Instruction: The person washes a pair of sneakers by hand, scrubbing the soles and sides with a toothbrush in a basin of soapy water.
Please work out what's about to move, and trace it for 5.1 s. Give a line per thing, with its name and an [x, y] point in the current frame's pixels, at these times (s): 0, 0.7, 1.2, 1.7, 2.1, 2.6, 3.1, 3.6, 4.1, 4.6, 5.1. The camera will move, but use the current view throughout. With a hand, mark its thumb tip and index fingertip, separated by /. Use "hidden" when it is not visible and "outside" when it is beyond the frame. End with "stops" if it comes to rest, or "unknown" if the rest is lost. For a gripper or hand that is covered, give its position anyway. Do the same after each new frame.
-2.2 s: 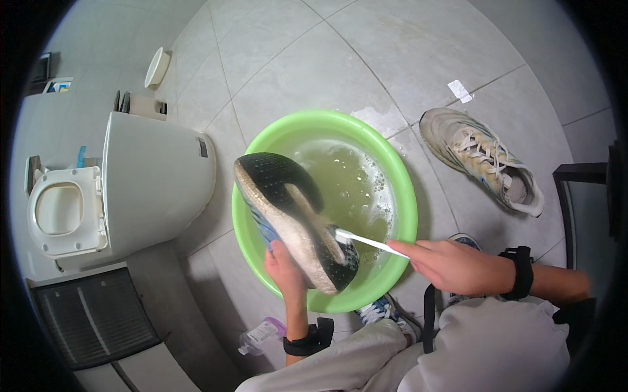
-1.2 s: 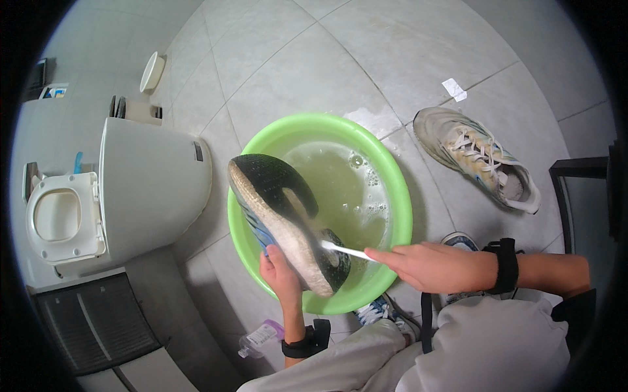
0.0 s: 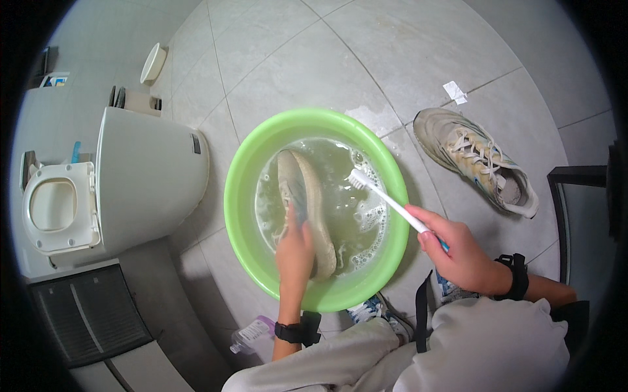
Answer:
white and blue sneaker: [305, 208] [293, 222] [276, 224] [277, 229] [274, 232] [274, 238] [291, 246] [318, 237] [347, 230] [353, 231] [353, 232]
white toothbrush: [400, 210] [399, 225] [354, 257] [362, 254] [359, 250] [371, 260] [378, 275] [387, 286] [402, 255] [424, 239] [429, 250]
left hand: [307, 226]/[287, 203] [278, 226]/[272, 217] [248, 241]/[252, 222] [252, 250]/[254, 232] [239, 257]/[251, 233] [240, 259]/[255, 232] [261, 261]/[280, 241] [282, 245]/[308, 225] [308, 227]/[326, 214] [318, 232]/[332, 213] [318, 233]/[339, 217]
right hand: [425, 237]/[409, 207] [430, 250]/[411, 214] [395, 279]/[363, 248] [404, 273]/[371, 244] [410, 267]/[372, 238] [415, 278]/[377, 254] [408, 280]/[394, 269] [411, 282]/[417, 276] [418, 264]/[425, 262] [439, 254]/[450, 247] [438, 269]/[444, 267]

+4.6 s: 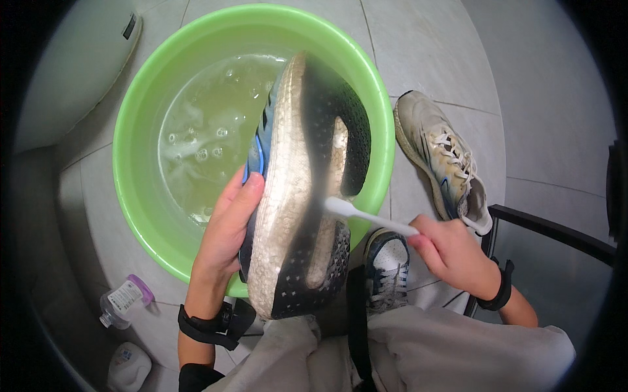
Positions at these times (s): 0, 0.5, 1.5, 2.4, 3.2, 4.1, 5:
white toothbrush: [388, 223] [381, 238] [375, 249] [368, 283] [368, 267] [381, 237] [381, 214]
left hand: [253, 173]/[273, 153] [253, 173]/[281, 162] [256, 174]/[283, 166] [256, 172]/[283, 164] stops
right hand: [406, 245]/[415, 240] [391, 263]/[395, 261] [389, 267]/[396, 264] [389, 278]/[399, 280] [389, 271]/[398, 267] [388, 257]/[400, 256] [396, 230]/[397, 237]

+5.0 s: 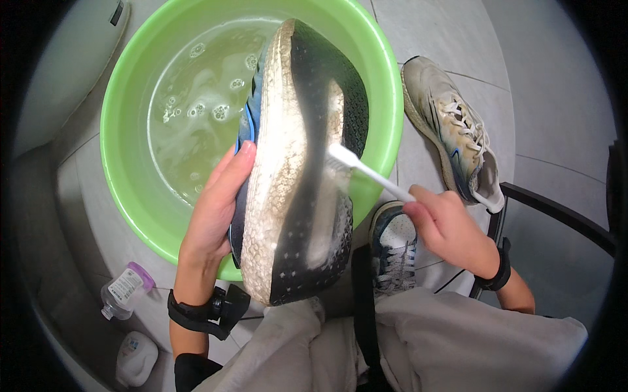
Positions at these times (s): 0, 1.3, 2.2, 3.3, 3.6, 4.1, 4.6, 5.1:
white and blue sneaker: [297, 164] [301, 163] [298, 165] [299, 166] [299, 166] [292, 165] [222, 110] [239, 108]
white toothbrush: [390, 186] [395, 194] [376, 242] [379, 237] [386, 206] [409, 179] [416, 183] [393, 200]
left hand: [245, 144]/[275, 132] [247, 141]/[275, 131] [244, 140]/[273, 130] [244, 141]/[272, 131] [245, 139]/[274, 130] [245, 136]/[264, 128] [217, 138]/[203, 89] [246, 160]/[254, 110]
right hand: [407, 204]/[407, 211] [404, 222]/[411, 223] [392, 256]/[410, 247] [387, 256]/[405, 246] [397, 232]/[410, 233] [416, 212]/[424, 219] [419, 212]/[424, 224] [400, 221]/[405, 223]

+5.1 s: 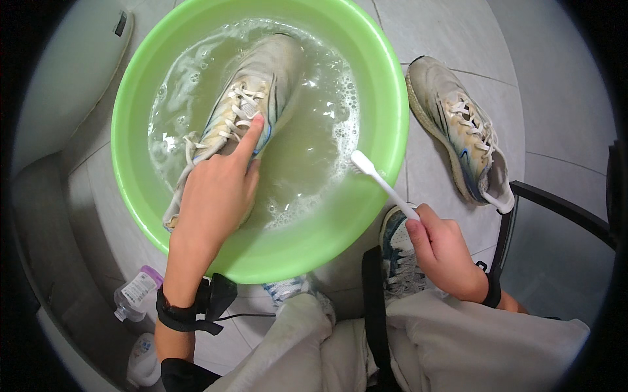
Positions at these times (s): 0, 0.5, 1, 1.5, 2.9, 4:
white and blue sneaker: [245, 116] [273, 109] [263, 116] [260, 118] [236, 115] [269, 147]
white toothbrush: [400, 203] [385, 111] [500, 75] [368, 145] [374, 121] [308, 161]
left hand: [254, 166]/[260, 117] [263, 202]/[238, 126] [288, 232]/[237, 168] [279, 223]/[218, 163] [245, 209]/[229, 209] [221, 210]/[227, 199]
right hand: [407, 224]/[413, 226] [429, 192]/[392, 159] [449, 110]/[449, 101] [365, 164]/[366, 148] [392, 117]/[376, 130] [400, 239]/[391, 224]

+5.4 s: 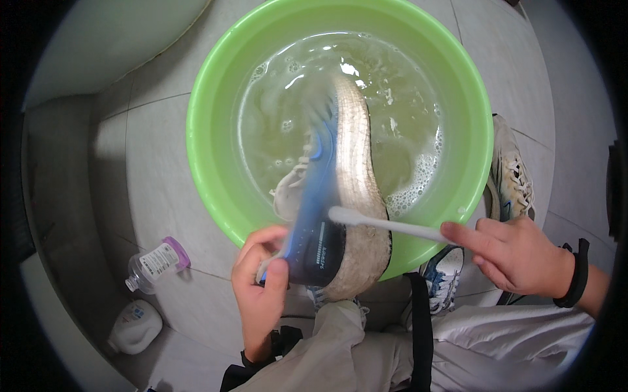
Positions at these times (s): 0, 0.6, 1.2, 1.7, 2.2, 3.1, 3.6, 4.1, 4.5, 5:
white and blue sneaker: [336, 191] [313, 196] [317, 191] stops
white toothbrush: [417, 231] [406, 232] [423, 189] [432, 236] [432, 222] [433, 193] [412, 260] [418, 207] [404, 238] [393, 168]
left hand: [280, 256]/[286, 255] [300, 273]/[271, 215] [302, 270]/[270, 211] [303, 271]/[271, 211] [305, 264]/[272, 209] [304, 264]/[272, 209] [303, 267]/[274, 210] [303, 266]/[275, 209] [303, 265]/[277, 211] [300, 255]/[274, 206]
right hand: [476, 261]/[445, 233] [461, 251]/[454, 228] [464, 222]/[467, 209] [476, 242]/[479, 229] [476, 229]/[479, 218] [475, 216]/[479, 204] [463, 253]/[462, 234] [468, 210]/[471, 198] [461, 237]/[457, 212] [442, 190]/[436, 170]

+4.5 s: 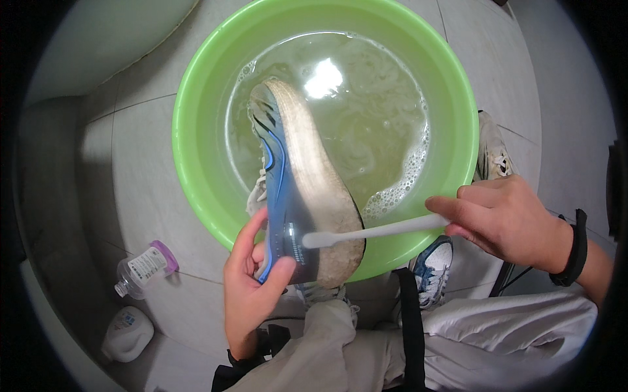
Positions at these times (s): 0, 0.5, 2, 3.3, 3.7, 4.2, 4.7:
white and blue sneaker: [302, 186] [305, 184] [308, 212] [318, 207] [324, 206] [323, 200] [315, 191]
white toothbrush: [392, 229] [380, 161] [408, 188] [431, 141] [401, 176] [351, 193] [327, 203]
left hand: [294, 259]/[267, 207] [290, 249]/[264, 201] [247, 239]/[259, 217] [274, 245]/[231, 188] [280, 239]/[244, 185] [279, 237]/[266, 204] [301, 253]/[285, 221]
right hand: [449, 227]/[444, 202] [429, 181]/[422, 163] [452, 205]/[450, 196] [459, 173]/[444, 156] [424, 241]/[421, 217] [371, 257]/[371, 203] [364, 258]/[362, 195]

